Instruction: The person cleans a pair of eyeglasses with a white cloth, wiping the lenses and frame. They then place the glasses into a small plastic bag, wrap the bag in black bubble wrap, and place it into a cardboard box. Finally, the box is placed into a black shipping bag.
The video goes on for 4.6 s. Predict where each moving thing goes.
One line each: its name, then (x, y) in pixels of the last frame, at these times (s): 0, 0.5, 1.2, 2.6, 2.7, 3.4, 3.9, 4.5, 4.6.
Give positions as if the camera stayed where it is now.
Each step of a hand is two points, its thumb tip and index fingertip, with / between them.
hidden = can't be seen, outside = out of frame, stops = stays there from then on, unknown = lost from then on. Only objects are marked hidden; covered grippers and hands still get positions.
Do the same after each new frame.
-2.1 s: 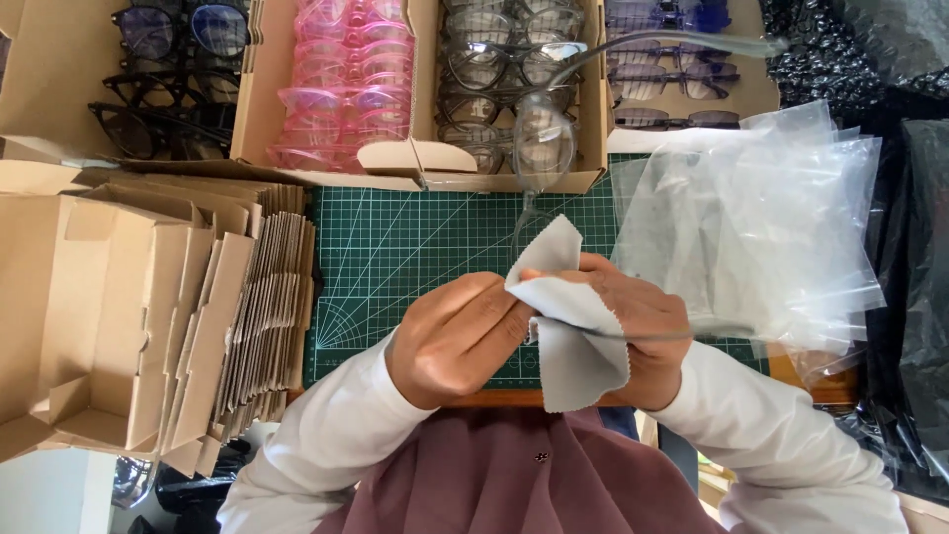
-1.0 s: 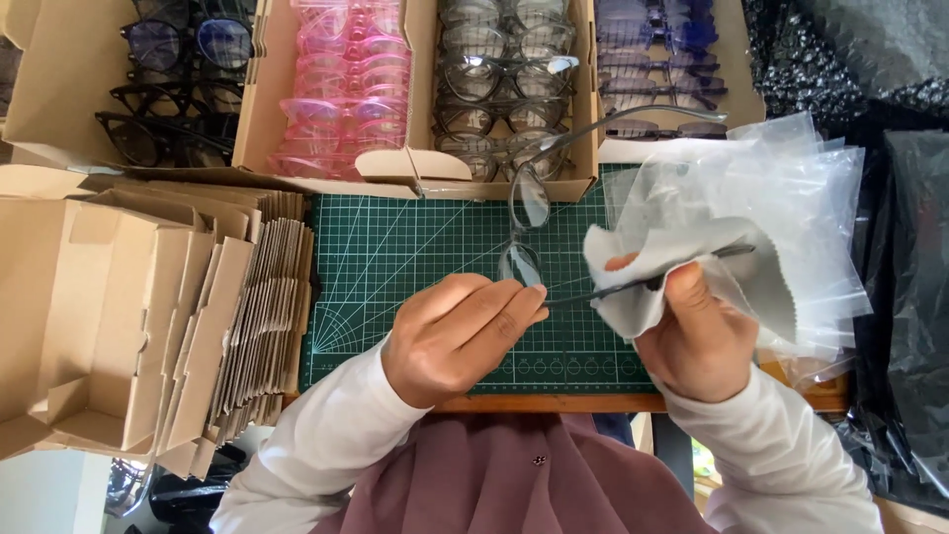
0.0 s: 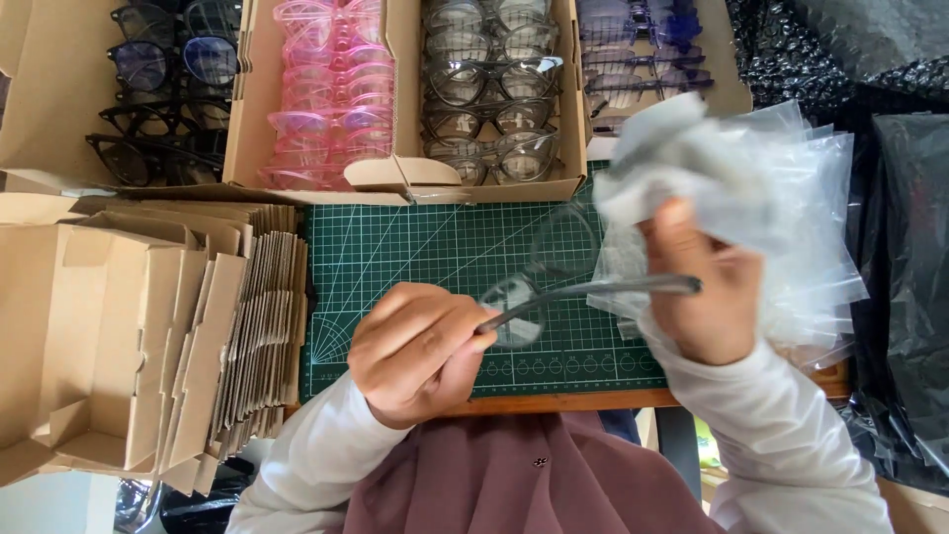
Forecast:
gray translucent eyeglasses: (537, 273) (559, 292) (551, 302) (513, 296) (515, 297) (508, 285) (623, 277) (618, 276) (606, 278)
white cleaning cloth: (690, 178) (680, 195) (680, 202) (649, 234) (648, 229) (513, 304) (656, 235) (652, 233) (636, 259)
left hand: (485, 335)/(489, 320) (498, 330)/(503, 325) (484, 322)/(486, 325) (456, 286)/(446, 286) (461, 290)/(451, 291) (514, 350)/(486, 308) (488, 303)/(507, 248) (503, 346)/(518, 319) (483, 348)/(489, 308)
right hand: (680, 197)/(672, 159) (652, 182)/(627, 174) (629, 189)/(607, 177) (685, 212)/(698, 203) (670, 246)/(692, 230) (521, 356)/(529, 357) (677, 257)/(740, 207) (661, 259)/(728, 206) (631, 287)/(715, 218)

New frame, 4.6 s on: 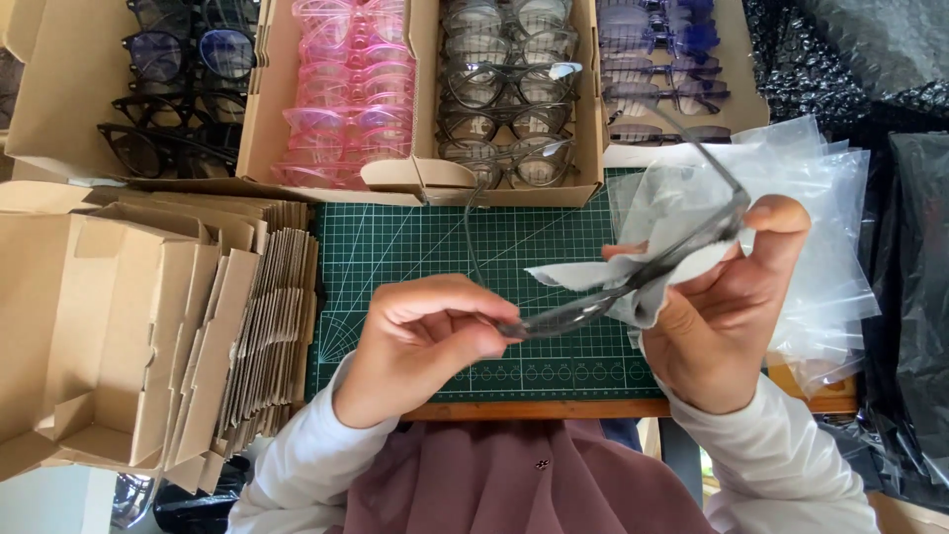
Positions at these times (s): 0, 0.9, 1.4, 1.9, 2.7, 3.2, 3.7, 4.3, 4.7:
gray translucent eyeglasses: (630, 282) (591, 282) (587, 284) (582, 285) (579, 289) (573, 285) stops
white cleaning cloth: (660, 264) (632, 244) (640, 249) (661, 239) (665, 253) (629, 251) (614, 262) (631, 246) (616, 256)
left hand: (504, 349)/(511, 309) (491, 313)/(488, 310) (486, 314)/(480, 311) (478, 311)/(472, 309) (469, 309)/(463, 304) (464, 304)/(461, 297) (465, 308)/(460, 303) (465, 305)/(460, 300) (463, 303)/(458, 296)
right hand: (655, 291)/(742, 225) (637, 262)/(671, 197) (631, 278)/(699, 176) (662, 259)/(714, 170) (651, 273)/(732, 182) (623, 279)/(696, 182) (602, 294)/(683, 192) (628, 272)/(698, 183) (597, 290)/(674, 187)

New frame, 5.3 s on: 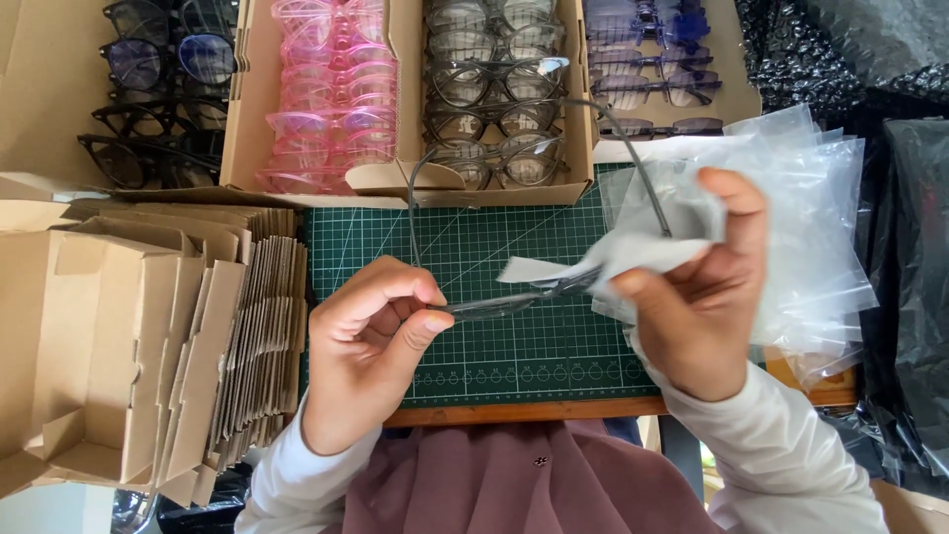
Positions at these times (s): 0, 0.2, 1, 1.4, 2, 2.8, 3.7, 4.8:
gray translucent eyeglasses: (555, 291) (552, 295) (545, 294) (550, 291) (540, 276) (556, 282) (551, 247) (595, 280)
white cleaning cloth: (626, 252) (605, 260) (596, 260) (598, 255) (602, 252) (649, 243) (549, 311) (572, 322)
left hand: (444, 315)/(439, 304) (448, 314)/(442, 303) (447, 317)/(442, 305) (457, 315)/(451, 304) (426, 302)/(424, 288) (447, 310)/(441, 299) (435, 307)/(429, 296) (533, 340)/(524, 330)
right hand: (611, 282)/(697, 184) (590, 296)/(675, 186) (579, 304)/(665, 190) (581, 294)/(657, 188) (587, 289)/(671, 177) (664, 241)/(718, 172) (596, 249)/(588, 286) (541, 327)/(626, 309)

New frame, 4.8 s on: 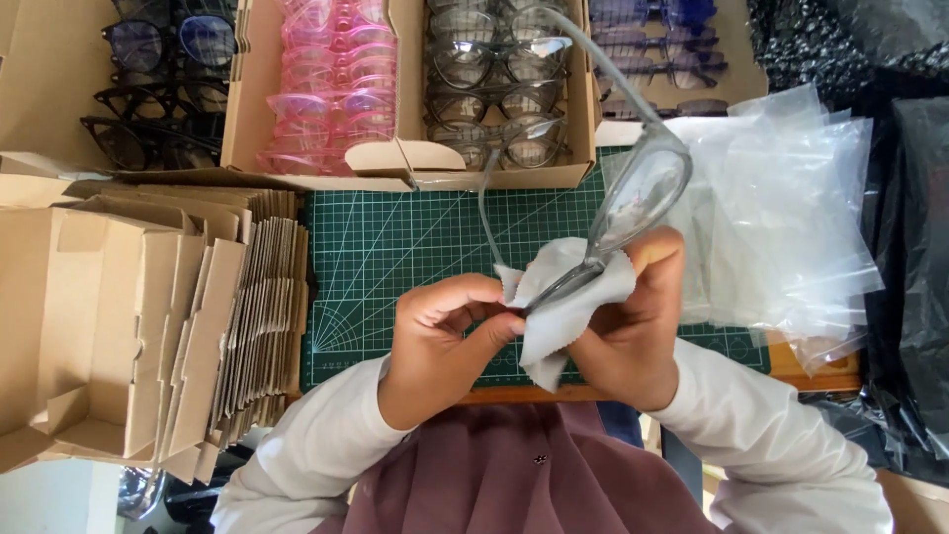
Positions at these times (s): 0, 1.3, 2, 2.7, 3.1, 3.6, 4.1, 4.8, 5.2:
gray translucent eyeglasses: (592, 260) (565, 233) (588, 247) (598, 248) (588, 239) (580, 240) (594, 255) stops
white cleaning cloth: (568, 301) (566, 299) (577, 290) (579, 282) (581, 277) (584, 273) (558, 293) (577, 282) (565, 287)
left hand: (530, 321)/(521, 311) (517, 312)/(518, 302) (513, 315)/(515, 305) (510, 315)/(513, 300) (505, 314)/(503, 300) stops
right hand: (537, 307)/(622, 286) (559, 283)/(626, 263) (552, 282)/(627, 234) (547, 297)/(596, 215) (554, 281)/(602, 217) (558, 283)/(607, 217) (526, 313)/(576, 229) (558, 299)/(593, 208) (535, 289)/(584, 217)

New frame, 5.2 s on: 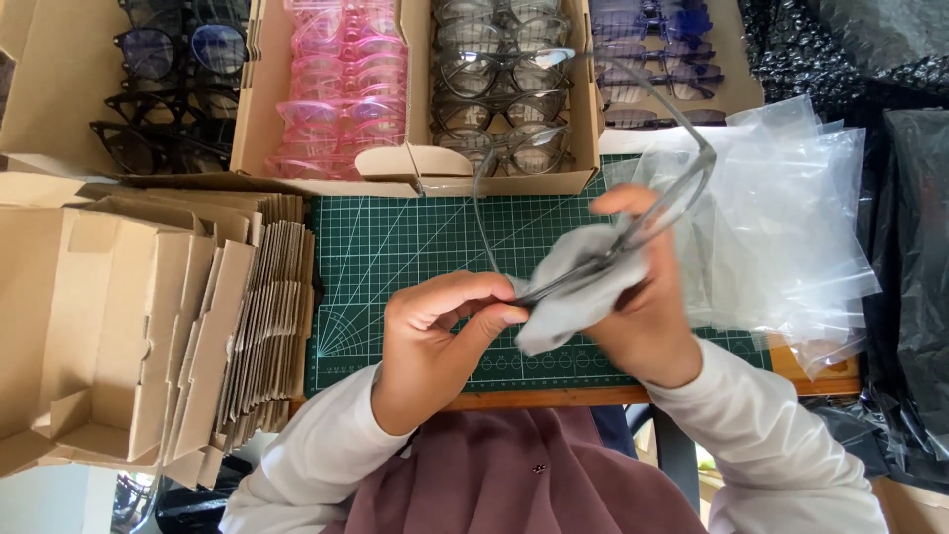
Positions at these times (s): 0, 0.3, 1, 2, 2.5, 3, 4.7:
gray translucent eyeglasses: (612, 252) (607, 246) (613, 248) (602, 269) (526, 268) (536, 259) (500, 230)
white cleaning cloth: (578, 285) (592, 279) (594, 281) (580, 291) (574, 254) (621, 239) (657, 315)
left hand: (520, 310)/(516, 303) (515, 312)/(512, 300) (521, 316)/(521, 304) (501, 293)/(506, 253) (498, 326)/(483, 278) (460, 303)/(471, 293) (508, 301)/(491, 293)
right hand: (548, 287)/(597, 217) (562, 294)/(606, 207) (582, 299)/(609, 208) (552, 293)/(573, 248) (539, 253)/(524, 245) (593, 233)/(633, 170) (670, 250)/(612, 249)

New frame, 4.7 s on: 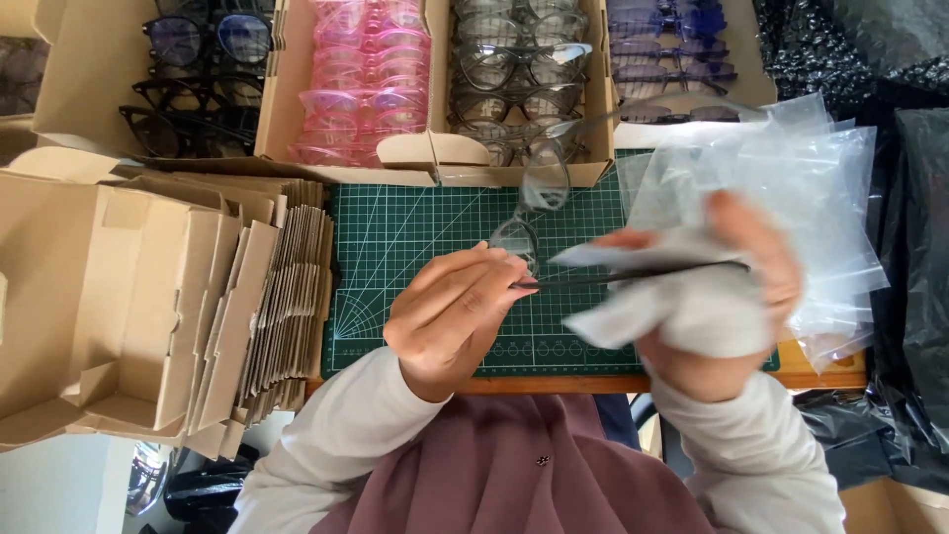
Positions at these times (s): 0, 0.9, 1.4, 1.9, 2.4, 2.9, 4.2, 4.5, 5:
gray translucent eyeglasses: (526, 212) (515, 190) (489, 178) (474, 183) (505, 175) (509, 152) (535, 197) (535, 198) (526, 212)
white cleaning cloth: (675, 300) (612, 303) (613, 262) (548, 282) stops
left hand: (531, 282)/(516, 272) (517, 274)/(517, 268) (480, 263)/(481, 258) (407, 236)/(416, 224) (420, 205)/(427, 191) (412, 201)/(417, 183) (472, 237)/(479, 225) (441, 229)/(475, 206) (490, 253)/(458, 205)
right hand: (688, 238)/(630, 237) (614, 293)/(605, 248) (576, 272)/(585, 228) (590, 285)/(550, 204) (632, 181)/(617, 158) (636, 204)/(634, 174) (551, 210)/(557, 216) (548, 214)/(561, 209) (525, 243)/(549, 234)

